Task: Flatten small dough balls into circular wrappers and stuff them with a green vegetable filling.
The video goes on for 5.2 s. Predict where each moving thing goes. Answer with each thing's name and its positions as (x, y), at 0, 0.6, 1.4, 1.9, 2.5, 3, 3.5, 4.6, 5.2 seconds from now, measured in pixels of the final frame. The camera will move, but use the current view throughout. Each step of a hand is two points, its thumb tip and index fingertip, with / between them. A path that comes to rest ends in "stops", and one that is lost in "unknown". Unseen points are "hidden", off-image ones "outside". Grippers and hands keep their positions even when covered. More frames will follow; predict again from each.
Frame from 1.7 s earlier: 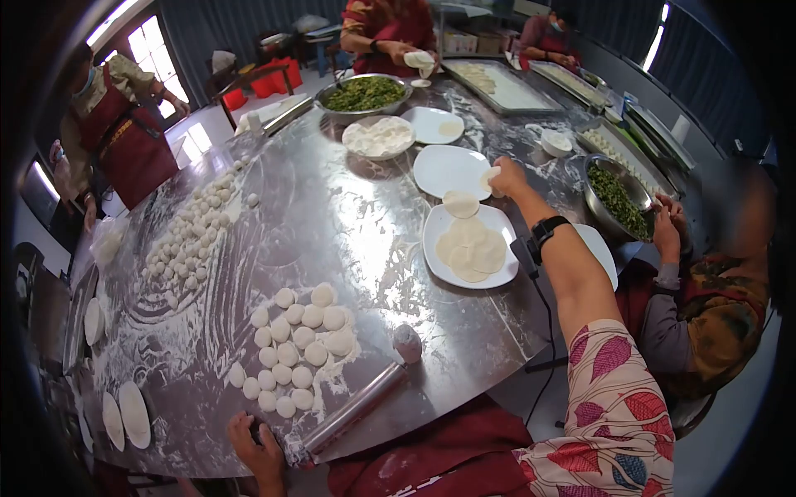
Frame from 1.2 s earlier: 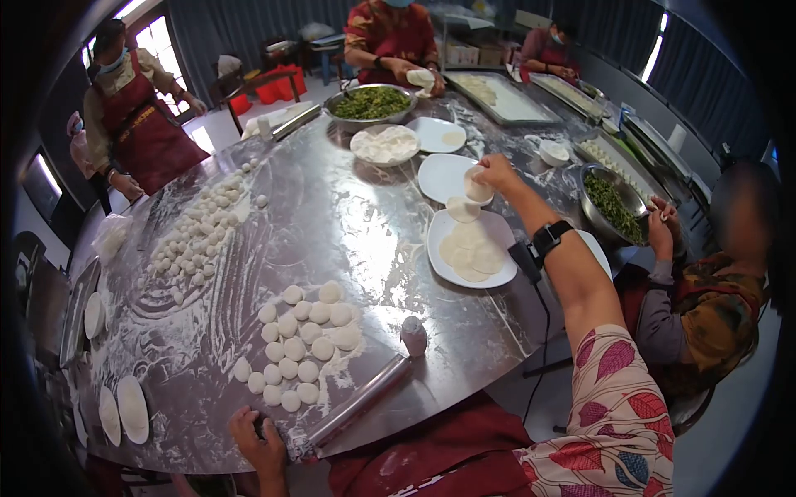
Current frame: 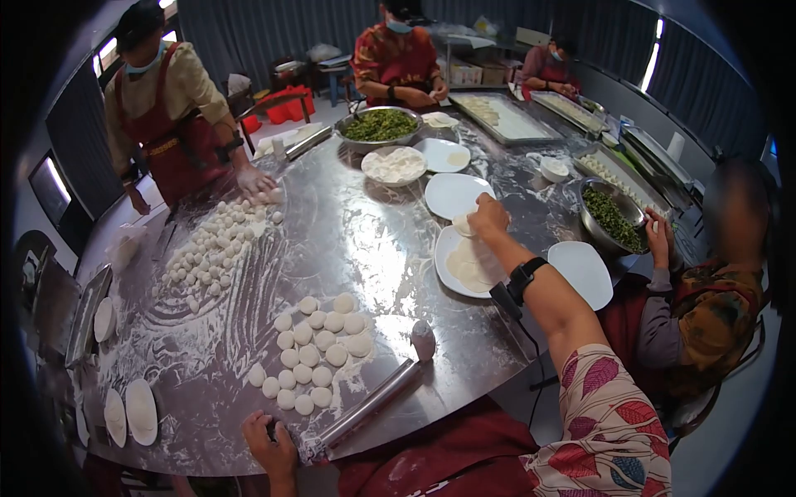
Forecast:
stack of dumpling wrappers: (470, 265) (470, 265) (470, 265) (470, 265) (474, 265) (521, 258) (582, 277) (578, 283) (578, 283)
round dumpling wrapper: (468, 222) (479, 216) (474, 254) hidden hidden hidden hidden hidden hidden
round dumpling wrapper: (463, 227) (479, 226) (469, 259) hidden hidden hidden hidden hidden hidden
right hand: (469, 216)/(479, 205) (479, 208)/(478, 202) (479, 245)/(494, 239) (479, 239)/(493, 235) (474, 264)/(477, 246) (522, 253)/(522, 227) (597, 275)/(601, 263) (500, 341)/(500, 337) (501, 340)/(500, 336)

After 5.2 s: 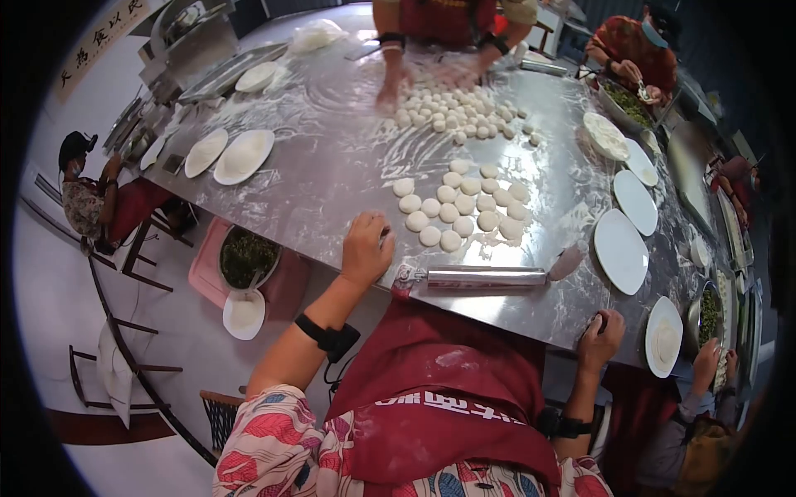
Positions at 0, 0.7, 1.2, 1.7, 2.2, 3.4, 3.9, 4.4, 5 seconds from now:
steel rolling pin with handle: (488, 276) (488, 276) (488, 276) (488, 276) (485, 275) (494, 288) (496, 283) (494, 283) (488, 295)
small round dough piece: (417, 221) (417, 221) (417, 221) (418, 220) (414, 220) (497, 271) (500, 267) (498, 268) (456, 220)
white square plate: (621, 251) (621, 250) (606, 236) stops
left hand: (390, 235)/(387, 228) (406, 240)/(404, 230) (402, 237)/(400, 227) (424, 225)/(404, 219) (422, 227)/(404, 213) (502, 273)/(500, 267) (501, 267)/(502, 263) (499, 268)/(498, 261) (458, 217)/(454, 210)
right hand: (601, 319)/(603, 314) (630, 279)/(634, 285) (627, 268)/(630, 269) (602, 306)/(611, 295) (570, 260)/(583, 234) (568, 260)/(577, 254) (566, 250)/(574, 242) (566, 251)/(575, 243) (565, 277)/(577, 269)

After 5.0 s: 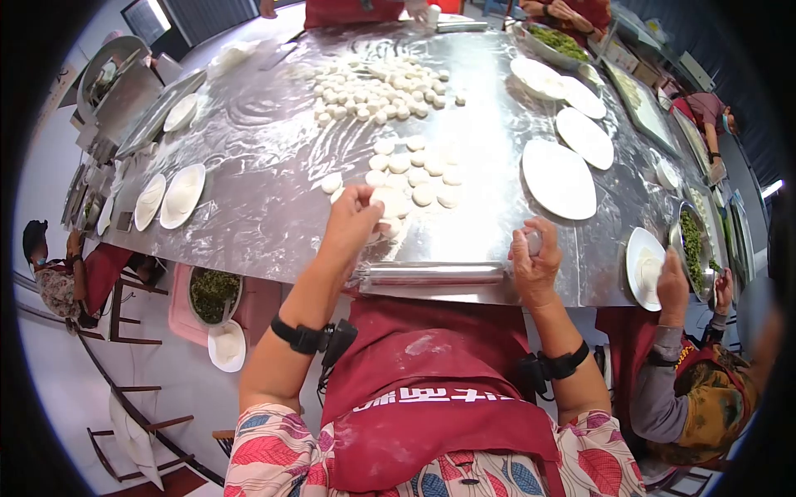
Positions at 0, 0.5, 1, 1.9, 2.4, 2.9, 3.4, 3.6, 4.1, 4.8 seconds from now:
small round dough piece: (386, 204) (420, 238) (424, 244) (429, 253) (429, 254) (426, 249) (423, 244) (421, 241) (444, 236) (441, 227)
left hand: (383, 201)/(380, 194) (409, 247)/(411, 234) (416, 255)/(418, 240) (420, 266)/(420, 252) (421, 267)/(422, 252) (419, 268)/(421, 254) (421, 252)/(416, 237) (418, 242)/(415, 229) (442, 232)/(441, 221) (437, 224)/(436, 215)
right hand: (516, 234)/(527, 223) (524, 198)/(516, 193) (465, 208)/(442, 184) (464, 226)/(431, 211) (481, 215)/(457, 211) (482, 219)/(450, 212) (496, 191)/(476, 179) (551, 188)/(511, 201) (521, 224)/(522, 236) (518, 231)/(522, 243)

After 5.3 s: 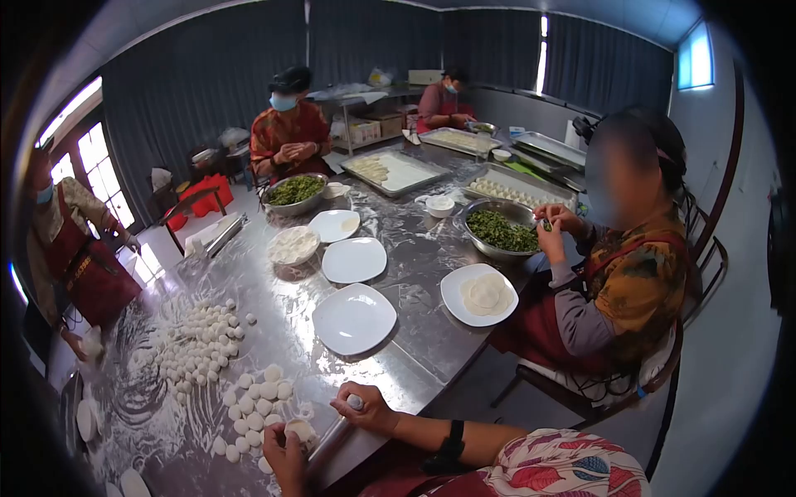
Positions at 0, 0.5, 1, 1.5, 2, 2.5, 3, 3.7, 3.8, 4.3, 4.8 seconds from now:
small round dough piece: (300, 435) (301, 432) (297, 429) (297, 430) (296, 427) (295, 420) outside outside outside (296, 437) (289, 432)
left hand: (289, 432)/(286, 428) (293, 432)/(291, 426) (293, 430)/(287, 422) (293, 429)/(287, 424) (292, 427)/(285, 423) (294, 423)/(288, 415) outside outside outside (297, 437)/(289, 427) (292, 433)/(282, 423)
right hand: (331, 404)/(342, 402) (334, 402)/(342, 402) (341, 396)/(347, 397) (337, 393)/(346, 396) (333, 395)/(339, 397) (338, 386)/(342, 388) (330, 393)/(340, 395) (328, 391)/(338, 397) (330, 394)/(340, 399) stops

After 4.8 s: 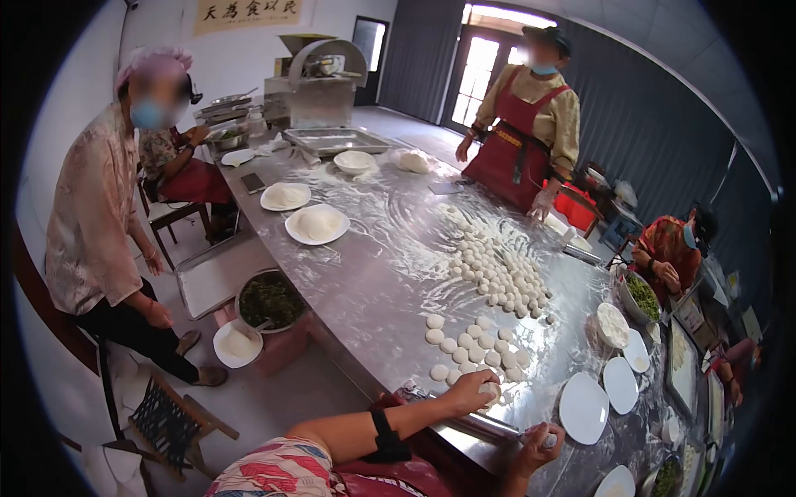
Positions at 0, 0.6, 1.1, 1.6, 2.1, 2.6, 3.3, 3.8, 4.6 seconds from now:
left hand: (492, 395)/(496, 384) (491, 395)/(496, 383) (493, 391)/(497, 382) (493, 394)/(497, 384) (483, 395)/(492, 388) (433, 394)/(429, 368) (481, 420)/(491, 406) (485, 407)/(492, 391) (475, 386)/(483, 374)

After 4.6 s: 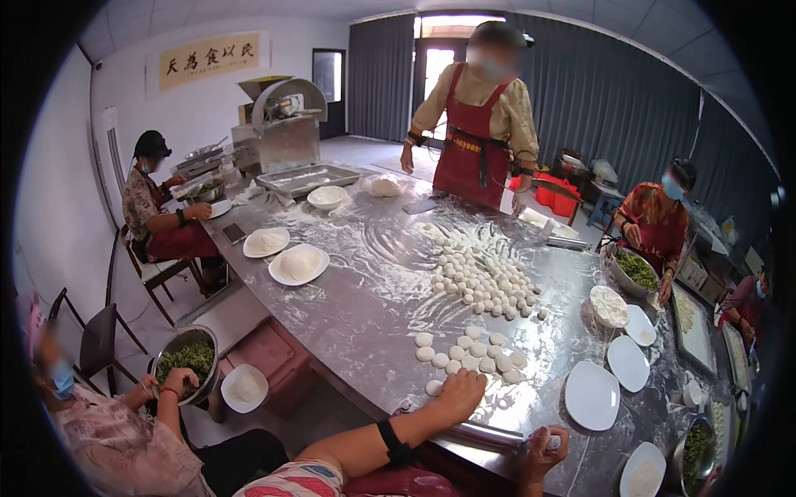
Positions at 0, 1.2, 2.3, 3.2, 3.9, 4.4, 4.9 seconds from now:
small round dough piece: hidden (496, 404) (498, 403) (486, 416) (491, 413) (489, 416) (491, 420)
left hand: (474, 396)/(479, 382) (495, 408)/(498, 398) (495, 406)/(497, 396) (488, 412)/(489, 406) (486, 405)/(484, 402) (490, 409)/(489, 405) (490, 410)/(490, 407)
right hand: (545, 427)/(544, 435) (549, 426)/(546, 434) (547, 425)/(545, 435) (546, 435)/(546, 438) (546, 413)/(552, 415) (543, 410)/(550, 415) (544, 418)/(551, 420)

